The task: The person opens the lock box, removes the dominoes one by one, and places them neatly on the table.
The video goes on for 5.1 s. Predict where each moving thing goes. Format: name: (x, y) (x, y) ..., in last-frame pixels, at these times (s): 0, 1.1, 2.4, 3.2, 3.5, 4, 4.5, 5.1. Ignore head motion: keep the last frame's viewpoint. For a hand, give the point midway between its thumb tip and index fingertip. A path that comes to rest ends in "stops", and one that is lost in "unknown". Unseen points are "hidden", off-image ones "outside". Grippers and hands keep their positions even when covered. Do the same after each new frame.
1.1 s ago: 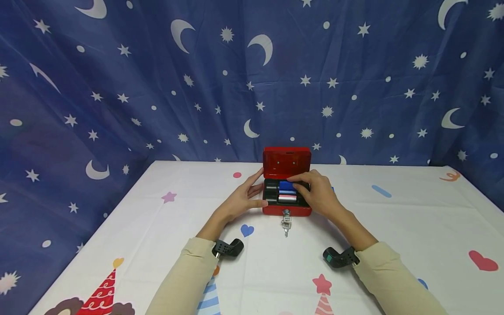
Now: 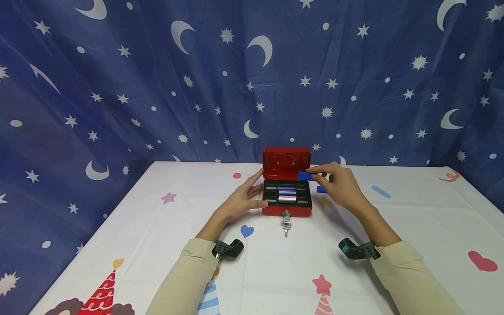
blue domino: (306, 176) (324, 178) (344, 187) (343, 191) stops
right hand: (310, 175) (328, 176) (348, 185) (346, 189) stops

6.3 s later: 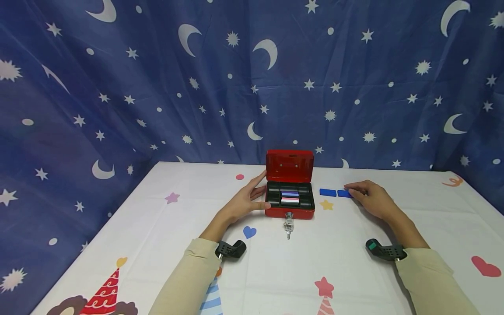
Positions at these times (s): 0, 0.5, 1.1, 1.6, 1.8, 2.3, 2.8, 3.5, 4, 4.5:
right hand: (347, 190) (349, 184) (346, 173) (334, 169) (328, 169) (317, 172) (307, 179) (292, 191) stops

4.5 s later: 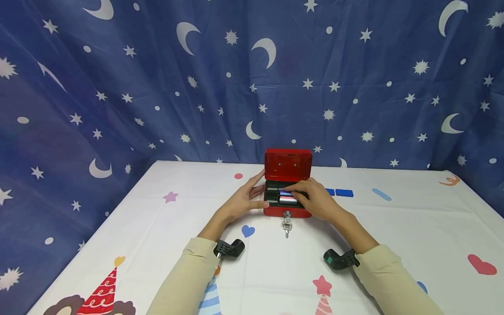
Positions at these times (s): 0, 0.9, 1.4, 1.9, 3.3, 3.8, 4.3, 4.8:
purple domino: (287, 191) (287, 190) (287, 190) (287, 190) (287, 189) (289, 186) (298, 183) (310, 184)
right hand: (288, 192) (288, 192) (288, 192) (289, 190) (290, 187) (292, 185) (301, 181) (313, 182)

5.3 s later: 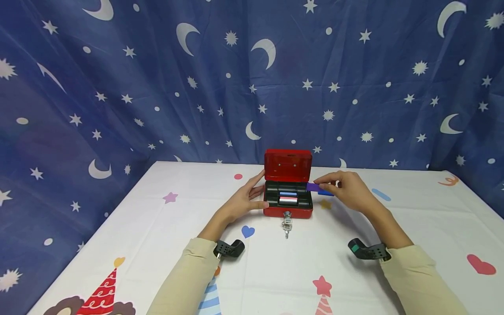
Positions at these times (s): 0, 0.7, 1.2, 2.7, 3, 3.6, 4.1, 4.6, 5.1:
purple domino: (314, 187) (326, 190) (329, 197) (327, 199) stops
right hand: (317, 185) (328, 188) (331, 195) (329, 199) (328, 199) (328, 200) (328, 200) (328, 199) (326, 191)

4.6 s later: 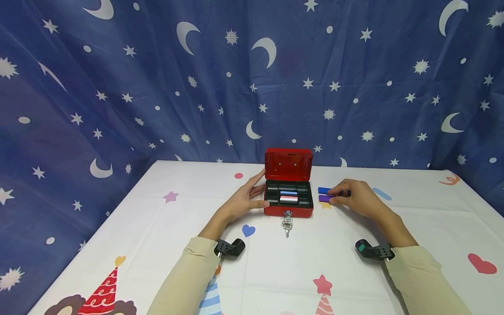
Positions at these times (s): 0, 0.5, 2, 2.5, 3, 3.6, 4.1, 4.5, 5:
right hand: (329, 198) (327, 190) (308, 186) (298, 191) (290, 197) stops

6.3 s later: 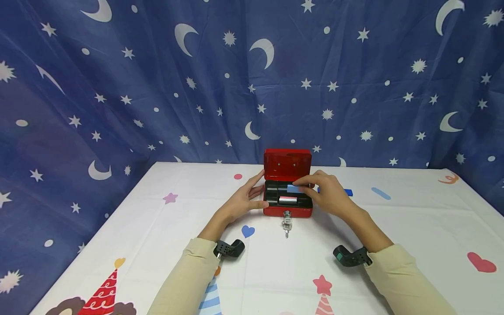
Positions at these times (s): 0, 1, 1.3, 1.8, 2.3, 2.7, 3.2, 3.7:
light blue domino: (295, 189) (313, 186) (320, 185) (330, 186) (337, 189) (341, 194) (343, 199) (345, 200)
right hand: (297, 188) (315, 184) (322, 183) (332, 184) (338, 187) (343, 192) (345, 196) (347, 199)

